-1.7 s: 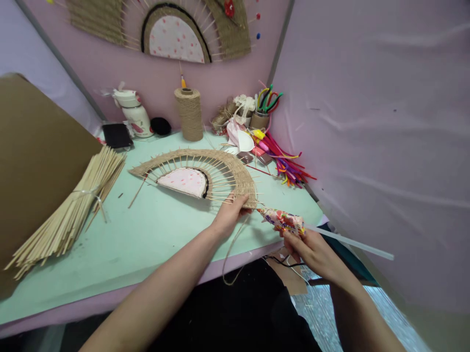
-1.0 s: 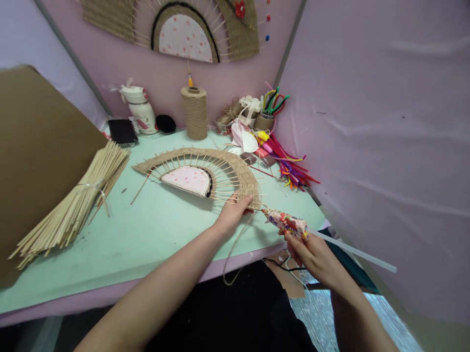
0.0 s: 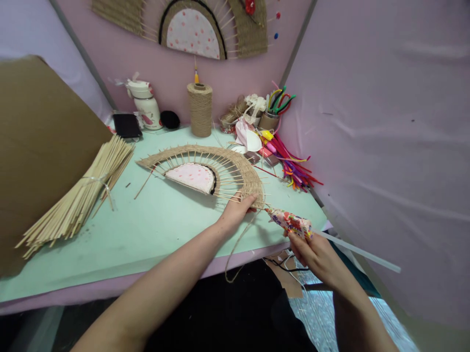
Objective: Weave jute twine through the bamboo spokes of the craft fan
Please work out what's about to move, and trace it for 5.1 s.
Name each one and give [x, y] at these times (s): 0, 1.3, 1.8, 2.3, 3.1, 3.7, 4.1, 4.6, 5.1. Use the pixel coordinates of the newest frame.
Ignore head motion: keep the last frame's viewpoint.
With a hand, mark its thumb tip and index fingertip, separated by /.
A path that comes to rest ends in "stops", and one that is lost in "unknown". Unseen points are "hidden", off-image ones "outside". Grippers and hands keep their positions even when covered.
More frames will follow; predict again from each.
colorful patterned hot glue gun: [293, 224] hidden [294, 195] [299, 199] stops
loose strand of jute twine: [234, 247] [234, 247] [234, 247] [254, 222] [269, 210] [265, 207] [265, 207] [264, 204] [264, 202]

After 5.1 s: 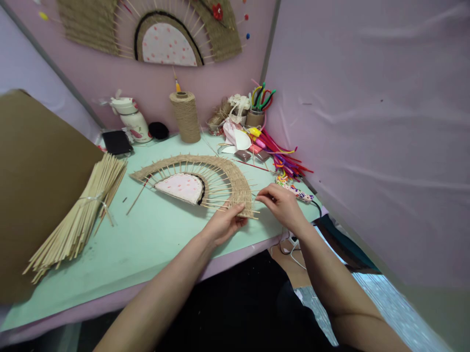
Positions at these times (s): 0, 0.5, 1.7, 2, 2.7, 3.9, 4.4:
left hand: [247, 204]/[244, 196] [247, 209]/[246, 201] [247, 211]/[245, 197] [248, 212]/[244, 197] [247, 221]/[246, 202] [241, 228]/[242, 207] [242, 231]/[243, 208]
right hand: [257, 195]/[259, 200] [257, 200]/[260, 206] [260, 192]/[262, 198] [261, 188]/[263, 192] [254, 192]/[257, 195] [255, 193]/[260, 197] [249, 199]/[248, 204]

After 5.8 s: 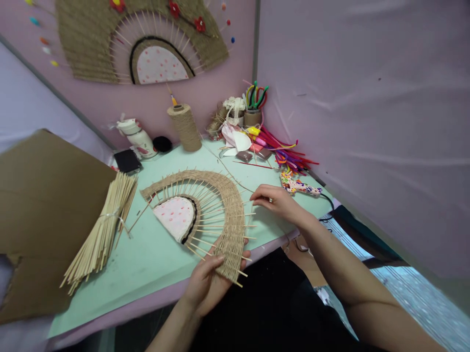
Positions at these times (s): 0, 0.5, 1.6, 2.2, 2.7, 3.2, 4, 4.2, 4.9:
half-woven jute and bamboo fan: [198, 206] [195, 212] [196, 212] [202, 208] [200, 217] [195, 225] [178, 207] [174, 203] [130, 201]
loose strand of jute twine: [248, 191] [244, 191] [252, 197] [248, 198] [248, 205] [253, 207] [241, 213] [234, 227] [201, 217]
left hand: [227, 256]/[230, 228] [220, 267]/[225, 235] [197, 258]/[214, 239] [179, 224]/[186, 213] [172, 231]/[183, 221] [164, 237]/[177, 227] unknown
right hand: [252, 201]/[251, 203] [248, 205]/[246, 205] [241, 205]/[245, 207] [245, 197]/[249, 200] [255, 209]/[248, 209] [254, 208]/[256, 212] [202, 161]/[215, 166] [164, 156]/[183, 163] [110, 150]/[100, 127]

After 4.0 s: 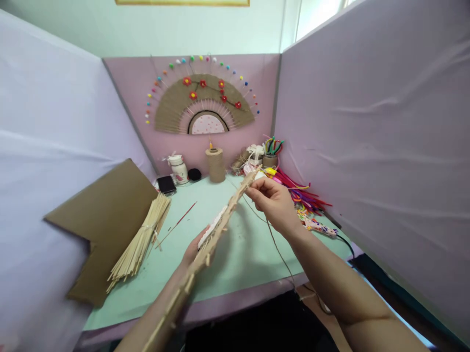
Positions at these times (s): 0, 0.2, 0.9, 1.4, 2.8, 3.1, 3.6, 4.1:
half-woven jute and bamboo fan: [209, 225] [207, 221] [183, 212] [186, 218] [185, 221] [186, 221] [185, 220] [188, 216]
loose strand of jute twine: [269, 227] [264, 236] [237, 229] [226, 237] [230, 235] [233, 237] [226, 237] [227, 236]
right hand: [246, 189]/[252, 193] [225, 184]/[232, 189] [191, 177]/[188, 164] [182, 191]/[183, 188] [184, 178]/[181, 177] [182, 175]/[179, 177] [183, 177]/[180, 175] [202, 182]/[201, 186]

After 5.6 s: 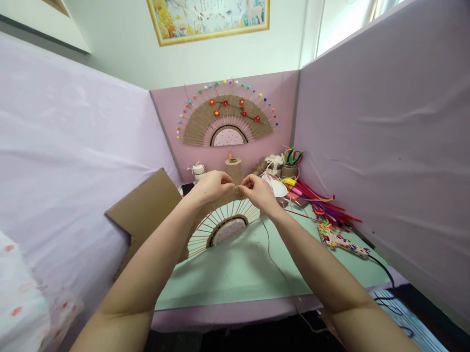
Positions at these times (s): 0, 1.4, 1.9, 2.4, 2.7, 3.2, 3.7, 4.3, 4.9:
half-woven jute and bamboo fan: [222, 215] [226, 211] stops
loose strand of jute twine: [268, 240] [274, 230] [280, 220] [281, 221] [286, 228] [281, 227] [289, 229] [292, 234] [272, 196]
left hand: [232, 186]/[234, 187] [245, 184]/[243, 186] [243, 184]/[242, 186] [243, 183]/[242, 185] [243, 182]/[244, 179] [255, 186]/[255, 185] [253, 186]/[252, 184] [253, 185]/[253, 184] [259, 183]/[256, 184]
right hand: [240, 186]/[242, 186] [252, 185]/[253, 188] [260, 179]/[260, 181] [259, 179]/[258, 180] [261, 185]/[260, 186] [261, 187]/[260, 189] [268, 187]/[267, 189] [270, 187]/[269, 187] [269, 196]/[268, 197]

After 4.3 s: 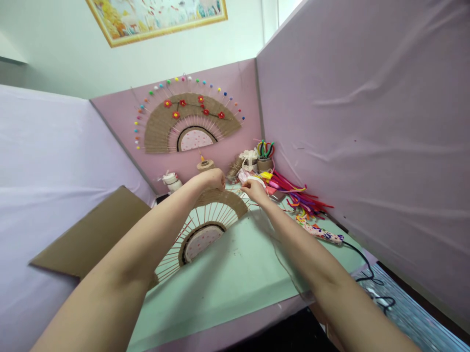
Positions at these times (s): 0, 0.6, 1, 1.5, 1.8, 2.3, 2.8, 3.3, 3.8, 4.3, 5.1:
half-woven jute and bamboo fan: [196, 221] [197, 221] [200, 220] [199, 220] [199, 218] [199, 218] [200, 218] [201, 217] [201, 220] [197, 226] [180, 224]
loose strand of jute twine: [270, 235] [246, 197] [246, 198] [244, 198] [244, 197] [243, 197] [244, 197] [246, 198] [256, 210] [259, 217] [275, 231]
left hand: [222, 191]/[222, 189] [227, 188]/[226, 188] [230, 192]/[232, 193] [239, 185]/[231, 190] [236, 175]/[229, 188] [234, 191]/[232, 191] [235, 194]/[235, 192] [237, 195]/[235, 193] [236, 195]/[234, 193] [235, 194]/[234, 196] [213, 184]/[210, 187]
right hand: [242, 188]/[241, 188] [243, 198]/[242, 199] [242, 198]/[242, 201] [242, 197]/[242, 200] [242, 197]/[243, 201] [242, 197]/[242, 200] [243, 198]/[243, 200] [245, 199]/[245, 201] [254, 191]/[254, 193] [254, 196]/[254, 198] [255, 204]/[257, 206]

